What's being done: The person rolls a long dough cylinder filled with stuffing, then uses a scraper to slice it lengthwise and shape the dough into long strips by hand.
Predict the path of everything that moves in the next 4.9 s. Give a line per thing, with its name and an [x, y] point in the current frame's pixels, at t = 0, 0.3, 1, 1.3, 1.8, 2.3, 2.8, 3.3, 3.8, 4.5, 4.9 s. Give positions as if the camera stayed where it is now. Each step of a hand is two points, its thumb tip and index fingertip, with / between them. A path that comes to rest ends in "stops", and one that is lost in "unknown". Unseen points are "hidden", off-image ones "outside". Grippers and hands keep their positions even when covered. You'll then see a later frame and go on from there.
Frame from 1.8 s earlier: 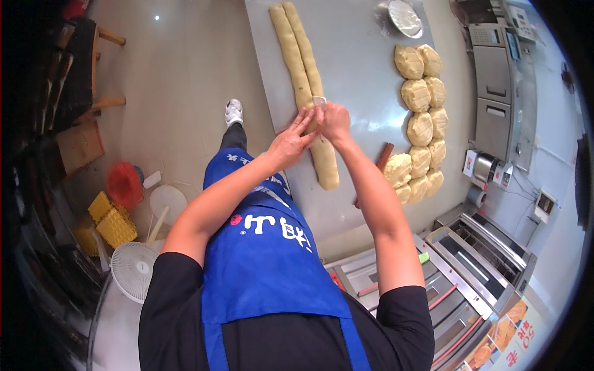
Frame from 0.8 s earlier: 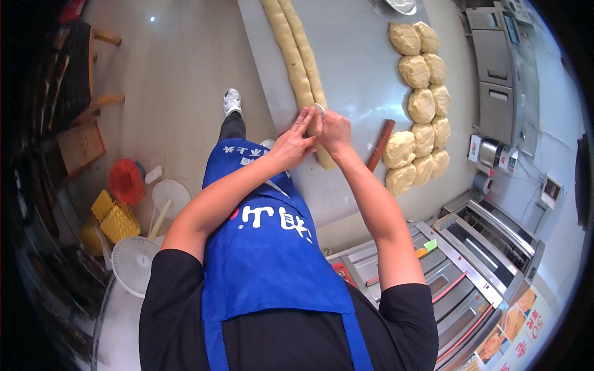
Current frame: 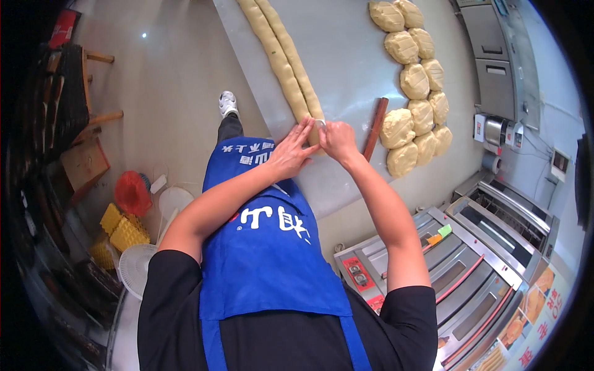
white plastic dough scraper: [321, 124] [320, 124] [345, 169] [329, 149] [343, 125] [339, 140] [311, 85] outside [362, 26] stops
left hand: [309, 161]/[322, 146] [307, 160]/[321, 146] [215, 93]/[211, 77] [192, 72]/[191, 59] [206, 43]/[211, 37] outside outside outside [283, 33]/[294, 30] [288, 99]/[302, 89] [307, 86]/[316, 80]
right hand: [318, 128]/[324, 131] [317, 127]/[323, 131] [351, 174]/[357, 170] [338, 152]/[339, 149] [353, 127]/[350, 126] [341, 143]/[349, 139] [312, 89]/[325, 94] outside [338, 111]/[344, 112] [291, 110]/[308, 114] [315, 102]/[322, 104]

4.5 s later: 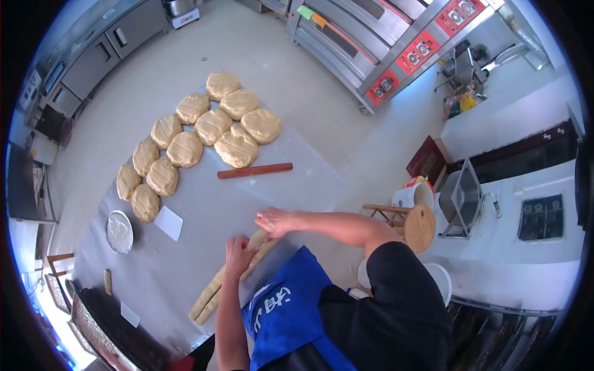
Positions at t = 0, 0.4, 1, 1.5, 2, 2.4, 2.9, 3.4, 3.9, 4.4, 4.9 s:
long filled dough strip: [234, 262] [227, 250] [231, 253] [225, 261] [218, 258] [213, 260] [211, 262] [209, 262] [211, 261] [206, 266] [205, 267]
left hand: [259, 249]/[246, 242] [242, 241]/[233, 234] [239, 259]/[223, 254] [234, 271]/[221, 266] [227, 277]/[214, 272] [217, 284]/[205, 280] [216, 289]/[206, 285] [218, 291]/[206, 286] [217, 293]/[206, 288] [209, 300]/[197, 298] [209, 307]/[197, 303]
right hand: [266, 242]/[262, 226] [252, 229]/[249, 219] [240, 239]/[226, 235] [226, 263]/[218, 263] [221, 267]/[213, 266] [218, 273]/[205, 270] [218, 276]/[198, 276] [216, 273]/[199, 268] [217, 281]/[201, 274] [206, 292]/[198, 287] [208, 300]/[193, 295]

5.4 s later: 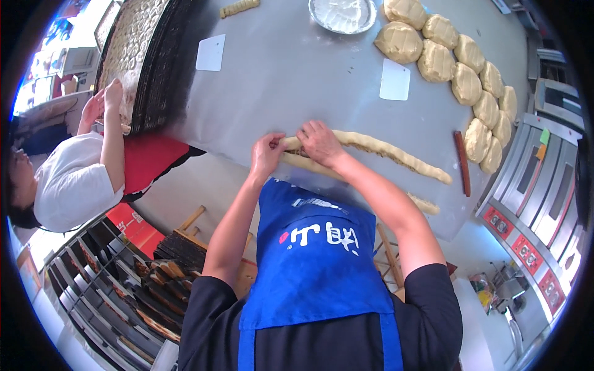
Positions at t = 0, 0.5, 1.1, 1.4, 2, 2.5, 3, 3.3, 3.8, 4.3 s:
white plastic dough scraper: [394, 80] [394, 80] [387, 82] [342, 111] [292, 150] [290, 119] [352, 61] stops
long filled dough strip: [365, 142] [367, 143] [361, 142] [361, 142] [361, 142] [358, 140] [366, 140] [370, 141] [376, 137] [376, 137]
long filled dough strip: [336, 174] [336, 174] [356, 174] [360, 174] [366, 176] [356, 165] [358, 174] [358, 174] [358, 174] [349, 165]
left hand: [286, 145]/[283, 136] [284, 147]/[281, 134] [288, 146]/[281, 141] [287, 150]/[285, 150] [290, 152]/[288, 153] [292, 148]/[288, 150] [299, 133]/[303, 117] [310, 128]/[312, 117] [358, 162]/[362, 154] [406, 205]/[415, 194]
right hand: [302, 143]/[301, 136] [295, 153]/[293, 135] [377, 86]/[402, 85] [344, 119]/[344, 111] [306, 154]/[306, 153] [298, 130]/[302, 126] [317, 127]/[322, 96] [325, 126]/[328, 117] [414, 203]/[421, 199] [428, 204]/[441, 201]

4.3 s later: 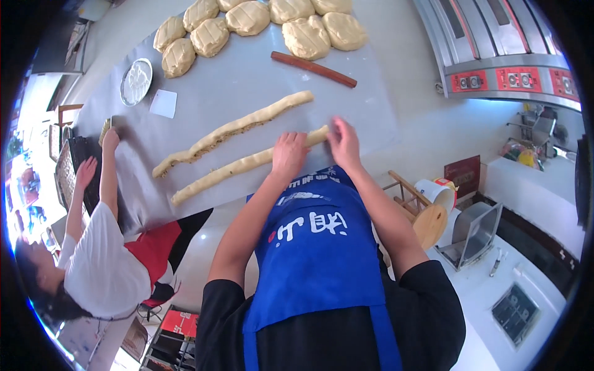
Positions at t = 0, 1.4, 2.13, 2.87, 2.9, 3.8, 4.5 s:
left hand: [309, 150]/[306, 134] [322, 151]/[319, 137] [329, 142]/[326, 137] [314, 152]/[313, 141] [313, 153]/[312, 143] [297, 159]/[294, 143] [283, 162]/[280, 147]
right hand: [332, 130]/[344, 115] [325, 147]/[323, 135] [335, 144]/[335, 138] [328, 145]/[326, 134] [326, 147]/[324, 134] [305, 161]/[299, 146] [292, 160]/[293, 143]

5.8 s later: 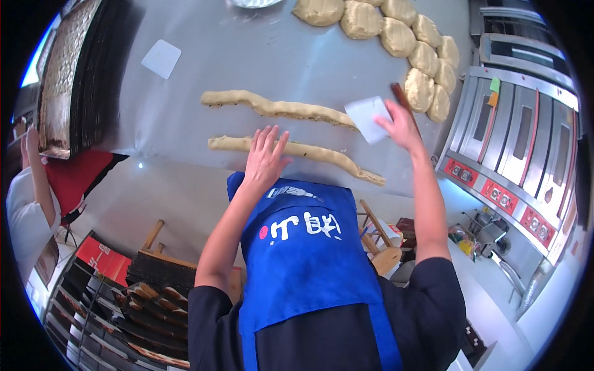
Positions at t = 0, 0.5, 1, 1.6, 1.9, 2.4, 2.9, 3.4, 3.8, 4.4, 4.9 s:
white plastic dough scraper: [369, 119] [325, 131] [284, 123] [206, 98] [296, 41] [312, 44] stops
long filled dough strip: [299, 149] [302, 147] [296, 149] [286, 151] [299, 149] [301, 146] [309, 148] stops
left hand: [289, 160]/[288, 132] [280, 152]/[284, 141] [252, 145]/[249, 128] [245, 155]/[246, 143] [280, 154]/[283, 140] [337, 172]/[351, 159] [331, 174]/[339, 163] [327, 175]/[336, 162] [312, 170]/[321, 158] [325, 169]/[328, 162] [332, 167]/[334, 164]
right hand: [374, 119]/[375, 109] [330, 136]/[334, 124] [290, 126]/[295, 116] [208, 98]/[218, 90] [308, 43]/[324, 32] [354, 177]/[366, 164] [347, 175]/[350, 169] [341, 173]/[344, 167] [332, 175]/[337, 165] [334, 172]/[339, 167] [346, 172]/[351, 167]

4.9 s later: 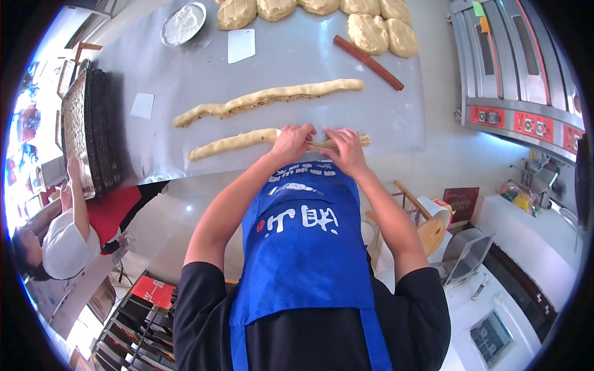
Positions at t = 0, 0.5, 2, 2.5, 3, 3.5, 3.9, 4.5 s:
long filled dough strip: [278, 136] [279, 137] [280, 142] [279, 145] [275, 148] stops
left hand: [310, 145]/[311, 141] [318, 150]/[318, 144] [287, 148]/[287, 136] [282, 153]/[282, 136] [271, 155]/[273, 140] [265, 153]/[266, 140] [256, 156]/[257, 138] [248, 156]/[249, 140]
right hand: [324, 144]/[327, 137] [328, 149]/[331, 142] [294, 151]/[295, 144] [287, 152]/[287, 143] [281, 154]/[280, 142] [274, 156]/[276, 145] [263, 156]/[262, 146] [255, 154]/[259, 140]

